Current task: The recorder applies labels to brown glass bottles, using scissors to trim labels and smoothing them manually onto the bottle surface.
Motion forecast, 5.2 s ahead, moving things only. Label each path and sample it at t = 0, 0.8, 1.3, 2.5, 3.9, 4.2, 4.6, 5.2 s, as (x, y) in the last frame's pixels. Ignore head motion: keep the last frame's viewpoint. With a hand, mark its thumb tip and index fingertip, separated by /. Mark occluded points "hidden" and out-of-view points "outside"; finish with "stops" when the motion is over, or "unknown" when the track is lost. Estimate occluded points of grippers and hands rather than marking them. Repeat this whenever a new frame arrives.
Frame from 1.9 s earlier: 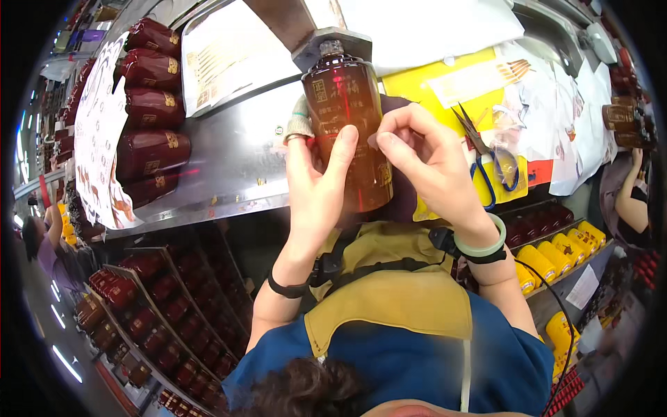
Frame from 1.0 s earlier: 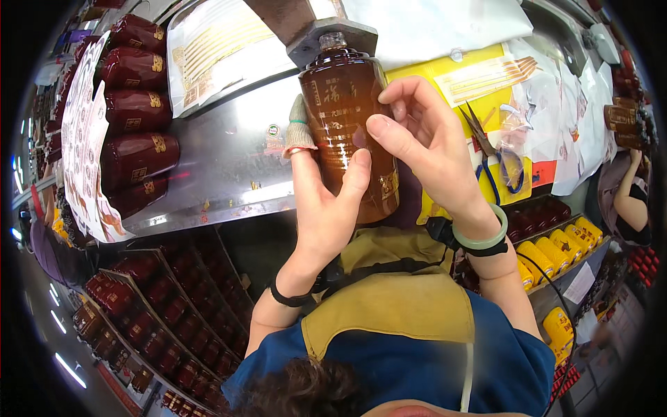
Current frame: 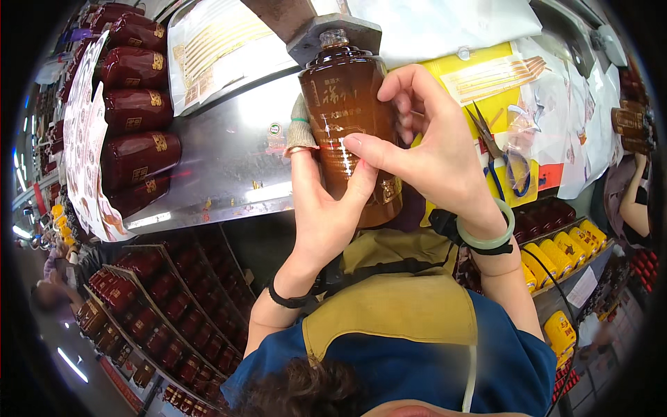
right hand: (355, 138)/(382, 102) (360, 138)/(379, 104) (360, 139)/(379, 105) (359, 139)/(378, 105) (360, 136)/(379, 106) (371, 120)/(376, 102) (363, 136)/(379, 104) (362, 136)/(378, 104)

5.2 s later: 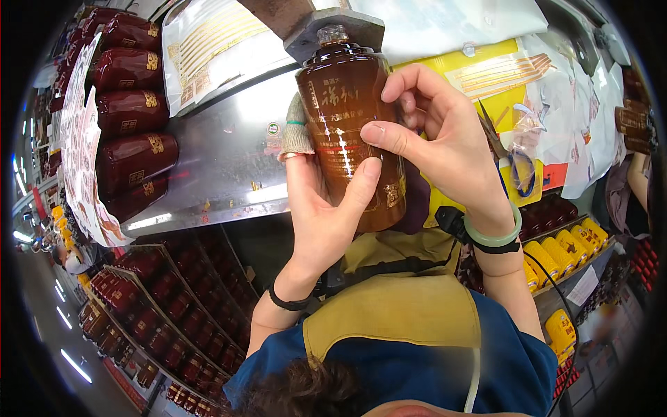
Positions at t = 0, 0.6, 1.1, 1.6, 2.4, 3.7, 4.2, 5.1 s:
right hand: (364, 138)/(381, 104) (372, 123)/(382, 102) (367, 135)/(384, 103) (363, 135)/(383, 101) unknown

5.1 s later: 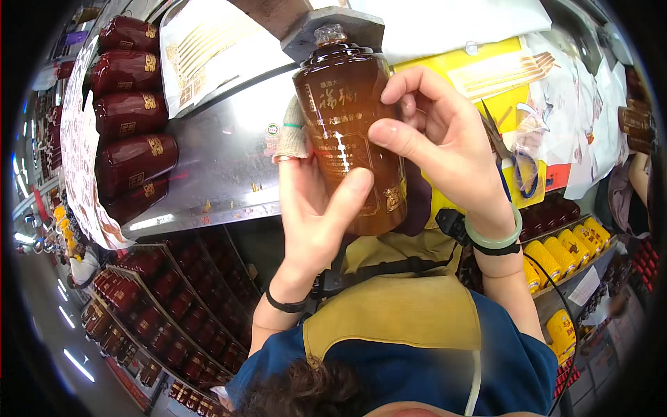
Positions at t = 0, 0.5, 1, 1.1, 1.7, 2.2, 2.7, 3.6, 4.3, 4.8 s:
dark flat scraper card: hidden hidden hidden hidden hidden hidden hidden (442, 149) (374, 142) (367, 140)
left hand: (364, 168)/(323, 104) (354, 153)/(318, 101) (356, 154)/(323, 106) (355, 153)/(326, 106) (346, 150)/(317, 99) (352, 153)/(324, 102) (355, 151)/(315, 96) (361, 142)/(306, 91) (373, 156)/(319, 99) (371, 156)/(318, 104)
right hand: (371, 136)/(384, 103) (379, 164)/(393, 125) (374, 170)/(391, 123) (373, 172)/(391, 123) (377, 172)/(392, 121) (373, 170)/(393, 122) (397, 145)/(393, 121) (444, 158)/(465, 129) (410, 128)/(387, 99) (402, 121)/(381, 102)

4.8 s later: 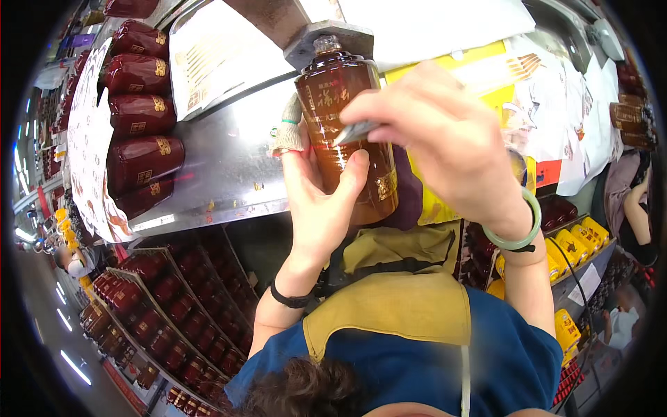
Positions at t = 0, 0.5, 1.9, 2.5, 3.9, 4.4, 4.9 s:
brown glass bottle with gold lettering: (345, 136) (345, 135) (344, 134) (343, 132) (363, 121) (389, 152) (455, 221)
dark flat scraper card: (356, 132) (415, 85) (454, 117) (443, 156) (437, 163) stops
left hand: (362, 151)/(315, 106) (360, 158)/(316, 100) (371, 221)/(355, 159) (362, 220)/(353, 156) (361, 200)/(317, 164) (370, 228)/(298, 192) (409, 274)/(377, 216)
right hand: (387, 116)/(367, 99) (417, 96)/(405, 60) (468, 119)/(468, 90) (456, 155)/(459, 127) (361, 33)/(344, 32) (412, 45)/(393, 47) (563, 183)/(531, 171)

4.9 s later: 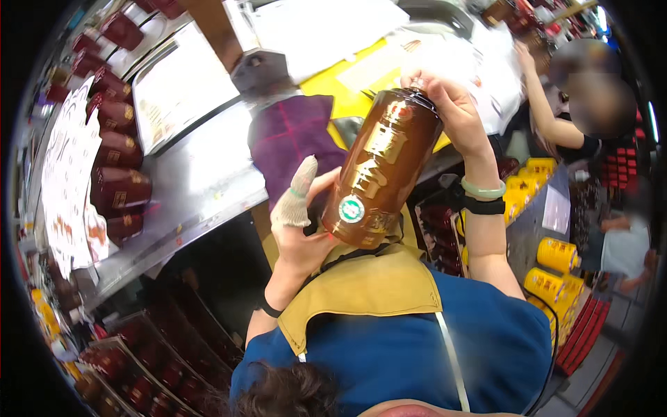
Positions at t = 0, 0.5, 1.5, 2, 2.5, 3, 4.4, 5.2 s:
brown glass bottle with gold lettering: (381, 165) (416, 184) (419, 220) (546, 226) (552, 231) stops
brown glass bottle with gold lettering: hidden hidden hidden (579, 87) (579, 87) (564, 67) (553, 69) (536, 71)
left hand: (360, 216)/(312, 158) (381, 225)/(358, 165) (385, 260)/(364, 205) (379, 219)/(369, 160) (378, 180)/(384, 136) (331, 130)/(328, 86) (278, 128)/(278, 102) (347, 103)/(376, 60)
right hand: (434, 82)/(413, 93) (475, 123)/(458, 133) (491, 171)/(468, 170) (573, 227)/(572, 225) (573, 230)/(574, 235) (568, 56)/(572, 54) (571, 66)/(572, 70) (550, 62)/(547, 64)

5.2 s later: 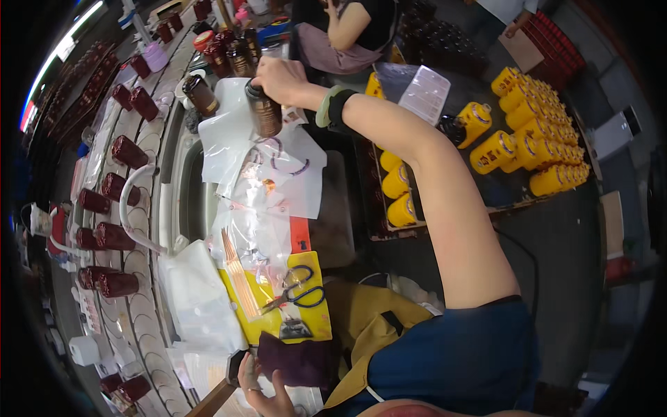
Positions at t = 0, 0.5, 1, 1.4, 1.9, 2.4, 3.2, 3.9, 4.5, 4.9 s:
brown glass bottle with gold lettering: (265, 109) (378, 133) (463, 181) (459, 170) hidden hidden (459, 171) stops
brown glass bottle with gold lettering: hidden hidden hidden hidden (282, 63) (268, 98) (283, 379) (278, 375) stops
left hand: (275, 373)/(252, 358) outside outside outside (318, 383)/(283, 362) (323, 368)/(286, 357) outside/(315, 411) (324, 404)/(298, 397) (332, 387)/(310, 386) (329, 380)/(307, 386)
right hand: (257, 82)/(259, 82) (382, 75)/(384, 69) (474, 158)/(478, 159) (468, 150)/(472, 148) (332, 113)/(347, 89) (261, 114)/(276, 86) (278, 391)/(275, 365) (397, 317)/(388, 311) (388, 315)/(381, 305) (360, 277)/(353, 269)

